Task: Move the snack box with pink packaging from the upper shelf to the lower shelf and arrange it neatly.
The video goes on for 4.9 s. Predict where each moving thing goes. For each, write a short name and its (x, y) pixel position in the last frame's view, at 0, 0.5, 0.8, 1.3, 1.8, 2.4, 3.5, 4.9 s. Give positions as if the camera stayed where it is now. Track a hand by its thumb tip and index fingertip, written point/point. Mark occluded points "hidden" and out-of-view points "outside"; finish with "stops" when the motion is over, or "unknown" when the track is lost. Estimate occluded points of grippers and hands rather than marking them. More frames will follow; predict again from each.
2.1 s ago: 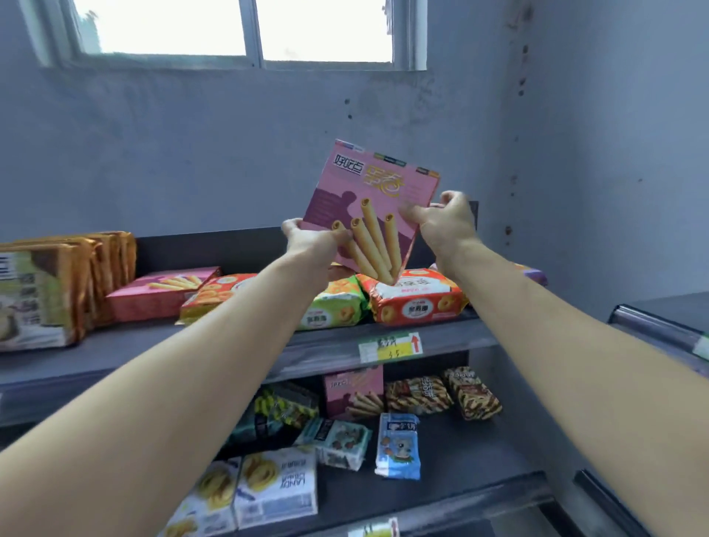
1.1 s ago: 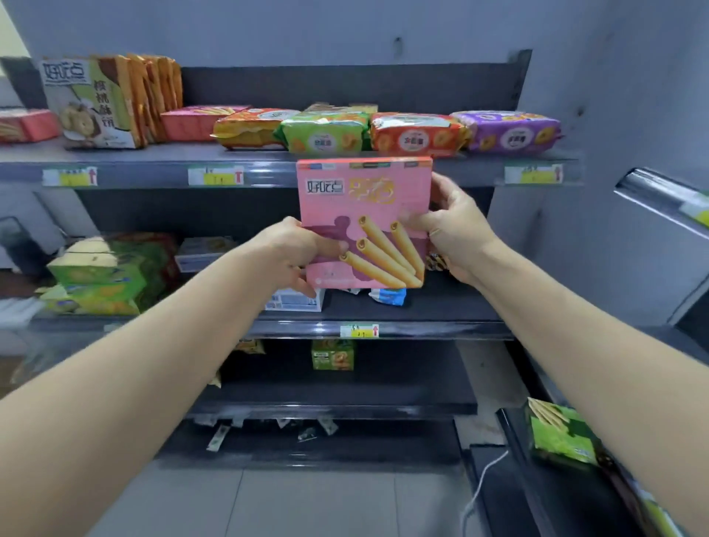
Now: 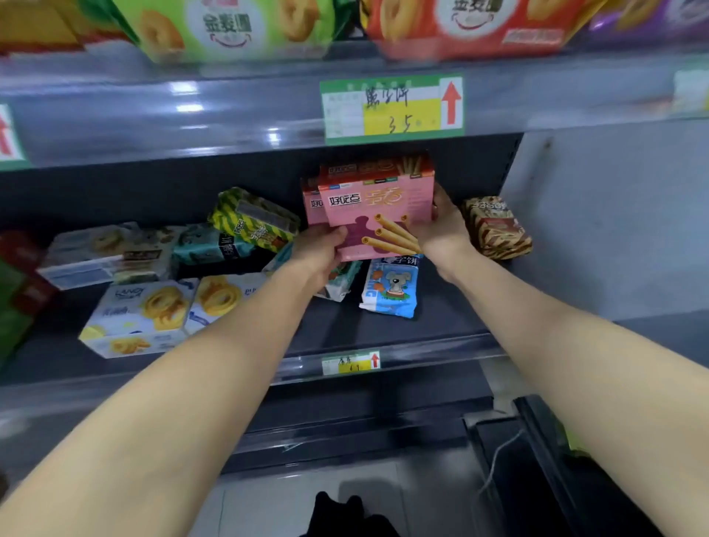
pink egg roll box: (379, 210) (360, 213) (319, 217) (354, 226) (344, 230) stops
teal koala snack pack: (332, 277) (332, 277) (332, 277) (316, 282) (303, 281) stops
left hand: (346, 232)/(344, 225) (338, 236)/(341, 224) (296, 239)/(300, 224) (327, 243)/(333, 236) (318, 249)/(322, 236) (336, 295)/(325, 268) unknown
right hand: (415, 216)/(413, 183) (391, 228)/(392, 193) (349, 236)/(354, 199) (379, 240)/(379, 219) (374, 242)/(381, 220) (396, 278)/(392, 245) unknown

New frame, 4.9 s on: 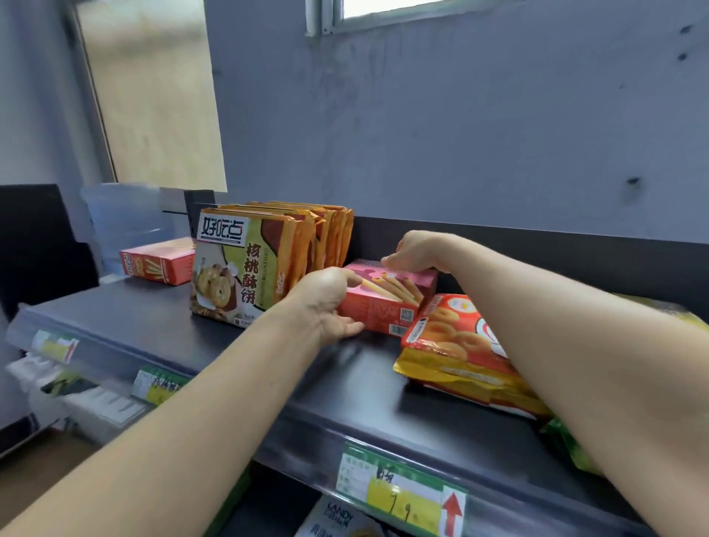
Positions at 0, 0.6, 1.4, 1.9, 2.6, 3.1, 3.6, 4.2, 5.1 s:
pink egg roll box: (384, 295) (393, 290) (375, 216) (313, 357) outside outside outside outside outside
left hand: (365, 286)/(357, 287) (367, 285)/(370, 278) (304, 247)/(317, 175) (234, 402)/(157, 302) unknown
right hand: (380, 262)/(402, 275) (412, 253)/(412, 264) (471, 212)/(444, 204) (412, 381)/(414, 265) unknown

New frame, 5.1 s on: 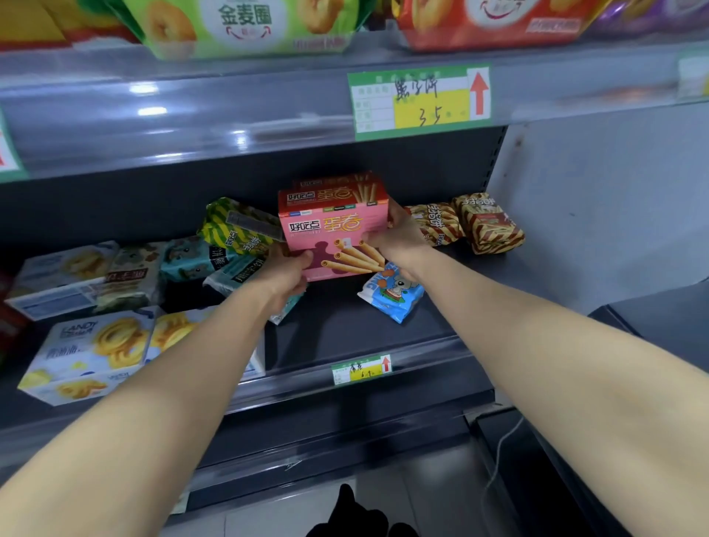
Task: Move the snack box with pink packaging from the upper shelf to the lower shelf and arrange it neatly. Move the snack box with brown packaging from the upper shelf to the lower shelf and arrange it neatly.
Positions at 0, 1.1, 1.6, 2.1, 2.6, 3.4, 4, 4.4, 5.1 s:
pink egg roll box: (337, 234) (354, 251) stops
blue koala snack pack: (392, 292) (429, 292) stops
left hand: (309, 251)/(304, 243) (327, 256)/(328, 262) (320, 265)/(317, 265) (377, 313)/(357, 291) unknown
right hand: (366, 239)/(366, 201) (390, 252)/(382, 240) (387, 255)/(386, 249) (416, 308)/(412, 276) unknown

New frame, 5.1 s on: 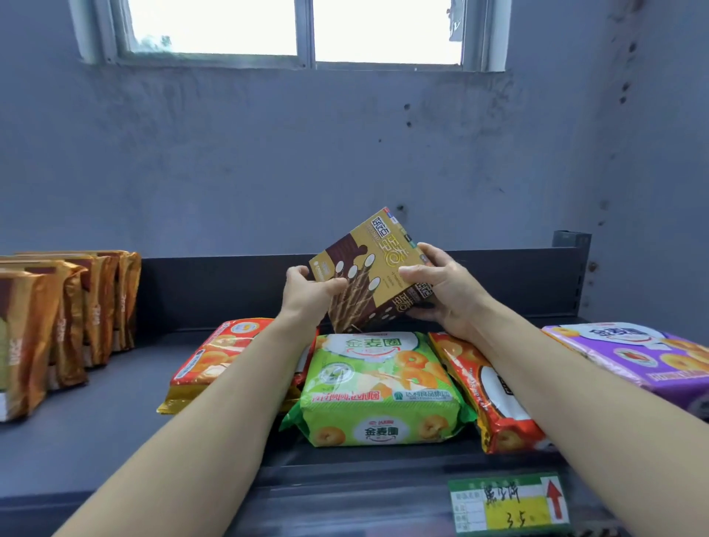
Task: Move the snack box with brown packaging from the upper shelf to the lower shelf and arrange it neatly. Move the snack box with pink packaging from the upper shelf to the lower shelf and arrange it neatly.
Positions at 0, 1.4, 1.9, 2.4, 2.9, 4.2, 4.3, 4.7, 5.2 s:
brown egg roll box: (371, 272) (459, 388) outside outside outside outside outside stops
left hand: (344, 279)/(310, 268) (412, 431)/(348, 398) outside outside outside outside outside outside unknown
right hand: (395, 273)/(410, 250) (545, 395)/(573, 333) outside outside outside outside outside outside outside

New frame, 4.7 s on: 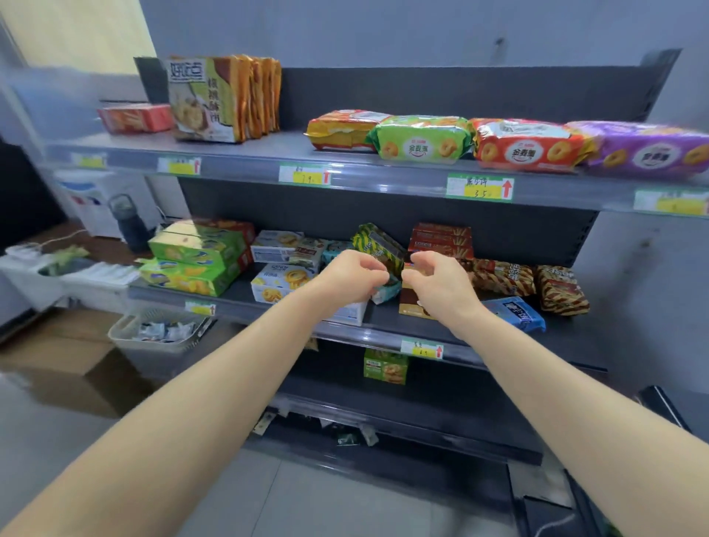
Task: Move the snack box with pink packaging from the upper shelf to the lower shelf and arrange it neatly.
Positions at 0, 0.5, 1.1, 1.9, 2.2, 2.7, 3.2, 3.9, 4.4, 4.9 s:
pink egg roll box: (137, 117) (137, 117) (137, 117) (137, 117) (137, 117) (137, 117) (139, 113) (130, 117) (123, 111) (68, 73)
left hand: (385, 274)/(389, 273) (303, 277)/(309, 277) (178, 255)/(192, 254) (117, 145)/(128, 143) (67, 111)/(79, 112) (63, 88)/(71, 87) (98, 95)/(101, 97) (103, 107)/(107, 114) (85, 98)/(87, 95) (21, 56)/(6, 25)
right hand: (405, 267)/(411, 249) (319, 258)/(328, 238) (194, 244)/(209, 229) (126, 132)/(140, 119) (94, 112)/(107, 101) (89, 93)/(105, 98) (119, 100)/(126, 101) (119, 101)/(121, 107) (127, 97)/(151, 99) (79, 76)/(95, 77)

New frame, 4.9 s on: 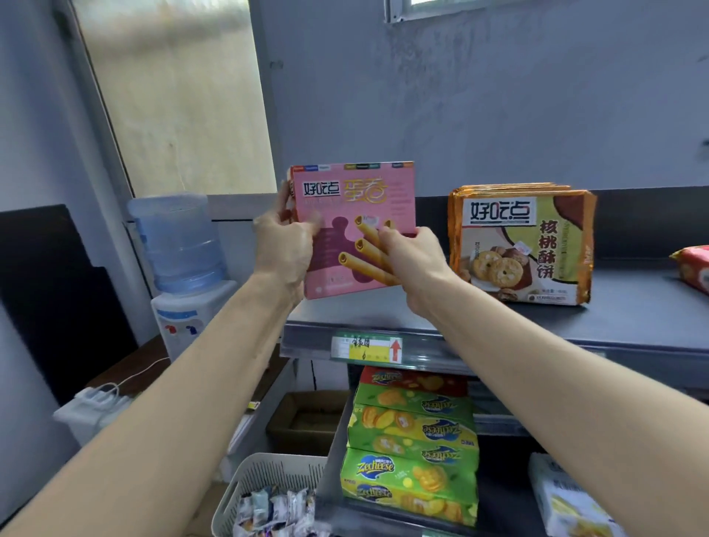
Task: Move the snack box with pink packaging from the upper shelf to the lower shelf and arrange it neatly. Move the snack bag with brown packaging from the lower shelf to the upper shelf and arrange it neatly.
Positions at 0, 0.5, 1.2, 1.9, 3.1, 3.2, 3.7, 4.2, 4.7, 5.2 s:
pink egg roll box: (354, 229) (688, 329) outside outside outside outside stops
left hand: (319, 216)/(304, 178) (708, 343)/(675, 273) outside outside outside outside outside outside outside outside
right hand: (378, 234)/(383, 230) outside outside outside outside outside outside outside outside outside

